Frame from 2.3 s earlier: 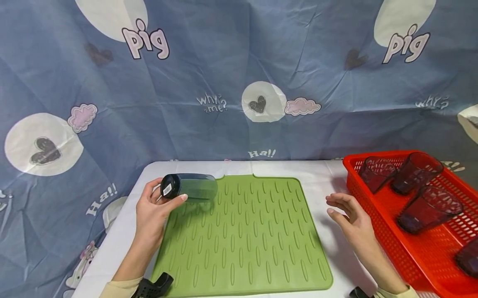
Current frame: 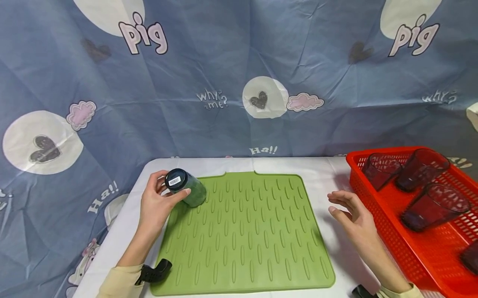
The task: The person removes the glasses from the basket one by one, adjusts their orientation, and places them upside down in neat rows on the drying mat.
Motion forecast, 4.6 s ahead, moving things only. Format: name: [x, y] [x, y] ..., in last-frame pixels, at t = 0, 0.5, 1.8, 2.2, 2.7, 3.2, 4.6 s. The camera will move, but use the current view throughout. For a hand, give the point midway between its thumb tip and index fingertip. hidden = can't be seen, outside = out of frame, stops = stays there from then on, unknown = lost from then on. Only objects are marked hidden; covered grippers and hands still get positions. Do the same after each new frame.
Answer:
left hand: [175, 181] [177, 176] [181, 174] [181, 175] [173, 178] [172, 183] [216, 205]

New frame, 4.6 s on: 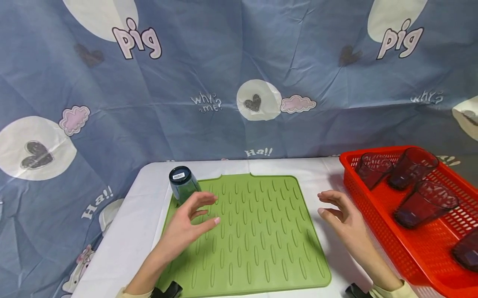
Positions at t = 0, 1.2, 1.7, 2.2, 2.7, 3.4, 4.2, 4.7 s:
left hand: [212, 207] [227, 219] [230, 224] stops
right hand: [315, 203] [312, 205] [307, 209] [308, 210] [309, 212] [320, 209] [346, 213] [365, 214]

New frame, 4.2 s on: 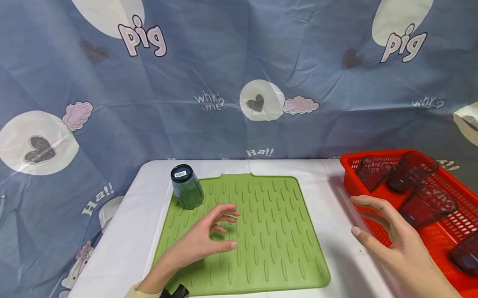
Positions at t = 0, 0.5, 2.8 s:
right hand: [348, 214] [366, 216] unknown

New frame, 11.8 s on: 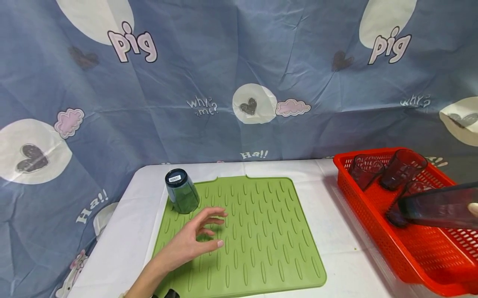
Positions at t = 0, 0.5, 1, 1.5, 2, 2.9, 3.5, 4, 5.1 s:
blue-gray translucent glass: hidden hidden hidden [403, 194] [388, 190] [366, 188] [353, 187] [346, 183] [323, 191]
left hand: [219, 226] [217, 222] [217, 223] [216, 221] [216, 221] [214, 219] [212, 216] [210, 214] [220, 216]

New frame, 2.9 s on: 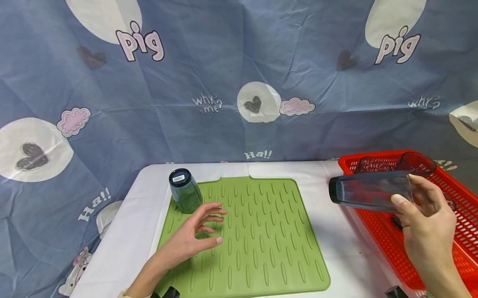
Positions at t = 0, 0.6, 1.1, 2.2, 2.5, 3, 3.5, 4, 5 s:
blue-gray translucent glass: [371, 191] [358, 190] [351, 186] [327, 194] [323, 196] [312, 202] [300, 210] [290, 217] [271, 232]
left hand: [217, 220] [215, 216] [214, 214] [223, 217] [225, 218] [231, 223] [235, 227] [236, 228] [244, 235]
right hand: [395, 186] [382, 184] [374, 179] [348, 187] [344, 189] [332, 196] [320, 204] [310, 209] [292, 225]

